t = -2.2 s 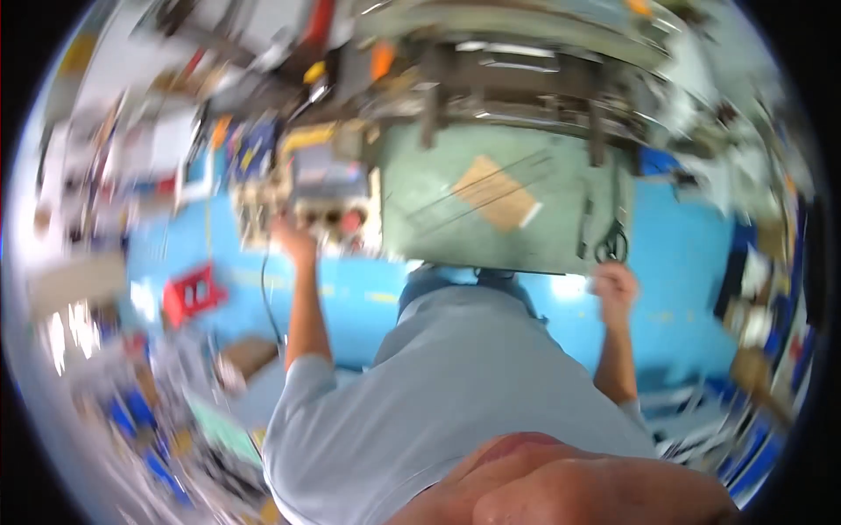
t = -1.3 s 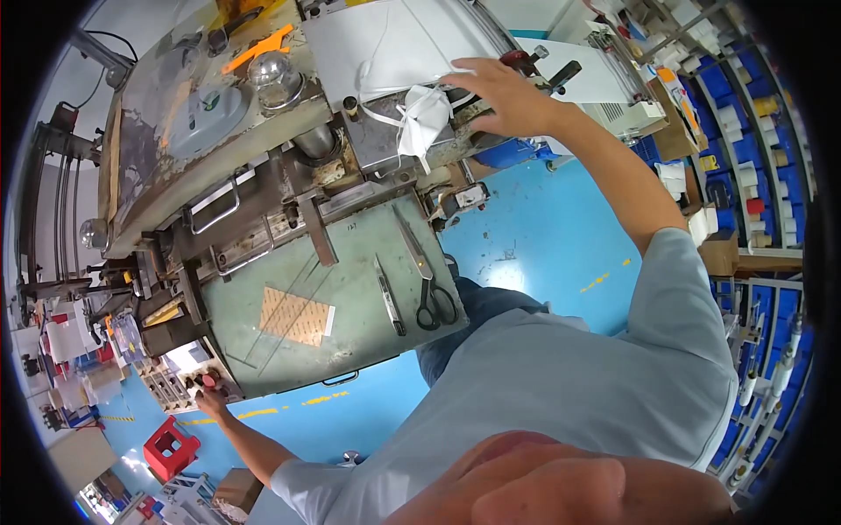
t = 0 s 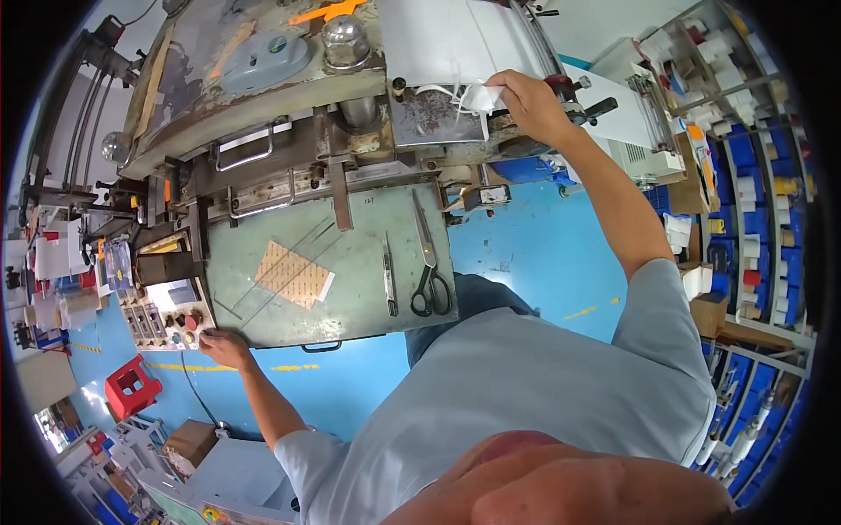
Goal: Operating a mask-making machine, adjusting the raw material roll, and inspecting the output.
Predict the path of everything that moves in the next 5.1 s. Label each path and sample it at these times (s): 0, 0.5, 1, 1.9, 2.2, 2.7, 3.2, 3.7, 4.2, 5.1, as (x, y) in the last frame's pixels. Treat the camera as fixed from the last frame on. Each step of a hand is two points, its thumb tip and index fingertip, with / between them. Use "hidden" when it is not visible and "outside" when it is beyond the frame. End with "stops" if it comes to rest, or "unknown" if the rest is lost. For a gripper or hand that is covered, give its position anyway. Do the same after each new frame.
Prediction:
white mask-like bundle with trailing strips: (480, 100) (500, 63) (500, 52) (524, 75) (530, 91) (541, 134) (542, 103) (463, 174) (462, 106) (476, 146)
left hand: (211, 331)/(201, 332) (209, 338)/(199, 338) (211, 336)/(200, 332) (558, 140)/(513, 78) (531, 121)/(483, 90) (529, 164)/(516, 138) (531, 140)/(516, 125) (475, 171)/(442, 175) (459, 111)/(467, 100) (451, 142)/(456, 145)
right hand: (509, 88)/(496, 80) (510, 59)/(494, 45) (497, 49)/(485, 40) (509, 92)/(483, 72) (523, 105)/(498, 77) (535, 137)/(515, 115) (551, 116)/(517, 86) (479, 95)/(461, 95) (535, 143)/(524, 143) (475, 37)/(465, 28)

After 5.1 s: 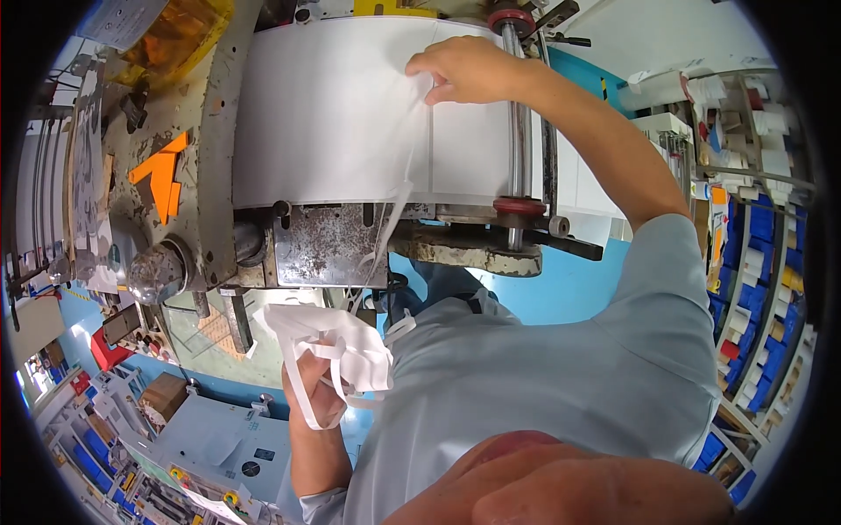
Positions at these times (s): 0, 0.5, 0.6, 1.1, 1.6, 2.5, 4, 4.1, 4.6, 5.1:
white mask-like bundle with trailing strips: (335, 346) (330, 299) (327, 297) (299, 325) (307, 303) (316, 303) (415, 252) (409, 252) (451, 254) (465, 163)
left hand: (303, 346)/(328, 319) (309, 300)/(321, 268) (303, 300)/(318, 268) (276, 337)/(300, 296) (282, 302)/(302, 268) (293, 308)/(304, 274) (444, 300)/(369, 176) (428, 323)/(363, 211) (436, 312)/(406, 233) (250, 382)/(236, 360)
right hand: (432, 89)/(422, 71) (381, 45)/(379, 31) (386, 47)/(380, 33) (451, 65)/(434, 50) (396, 15)/(394, 13) (423, 12)/(429, 23) (402, 289)/(318, 163) (404, 262)/(331, 180) (397, 214)/(341, 162) (429, 161)/(441, 137)

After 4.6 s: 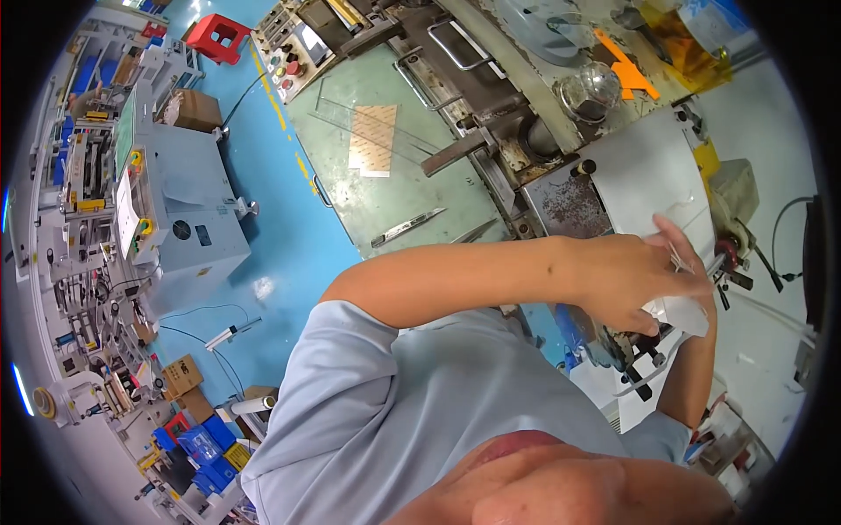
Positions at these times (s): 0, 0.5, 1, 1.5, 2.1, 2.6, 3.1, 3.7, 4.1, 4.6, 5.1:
white mask-like bundle with trailing strips: (678, 311) (679, 286) (655, 284) (628, 304) (596, 299) (573, 289) (570, 264) (555, 248) (490, 289) (472, 307) (491, 279)
left hand: (650, 325)/(706, 287) (552, 212)/(567, 191) (305, 98)/(299, 87) (304, 83)/(292, 73) (305, 83)/(294, 75) (304, 82)/(293, 75) (305, 82)/(294, 75) (305, 83)/(294, 75) (305, 81)/(289, 74) (434, 307)/(475, 221) (503, 291)/(499, 237)
right hand: (670, 268)/(665, 213) (673, 264)/(681, 263) (657, 277)/(657, 267) (620, 286)/(631, 278) (590, 279)/(603, 270) (569, 264)/(585, 252) (562, 251)/(577, 230) (531, 251)/(547, 225) (485, 276)/(491, 256) (479, 287)/(491, 261) (519, 332)/(557, 252)

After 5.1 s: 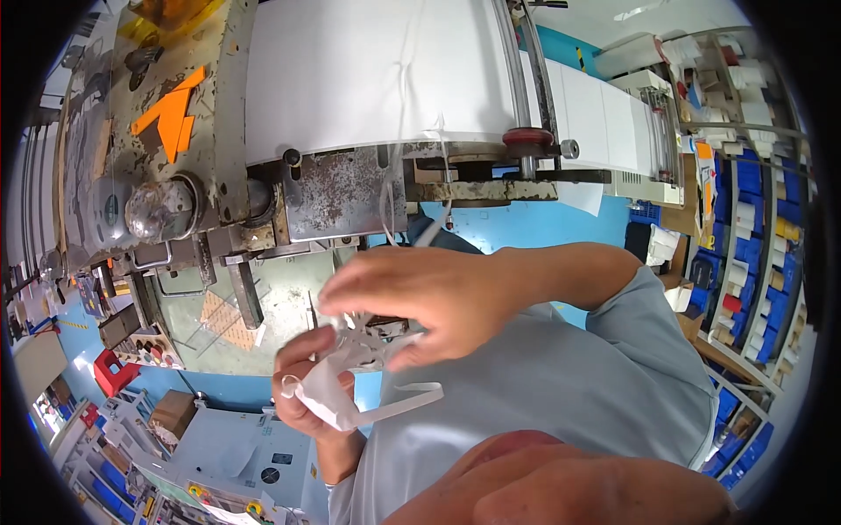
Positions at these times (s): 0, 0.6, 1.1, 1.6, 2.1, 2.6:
white mask-like bundle with trailing strips: (331, 386) (304, 404) (297, 405) (282, 391) (281, 384) (277, 392)
left hand: (343, 387)/(303, 348) (322, 403)/(309, 370) (324, 398)/(311, 373) (300, 395)/(297, 369) (286, 384)/(294, 365) (298, 396)/(297, 370)
right hand: (403, 369)/(326, 312) outside outside outside outside outside

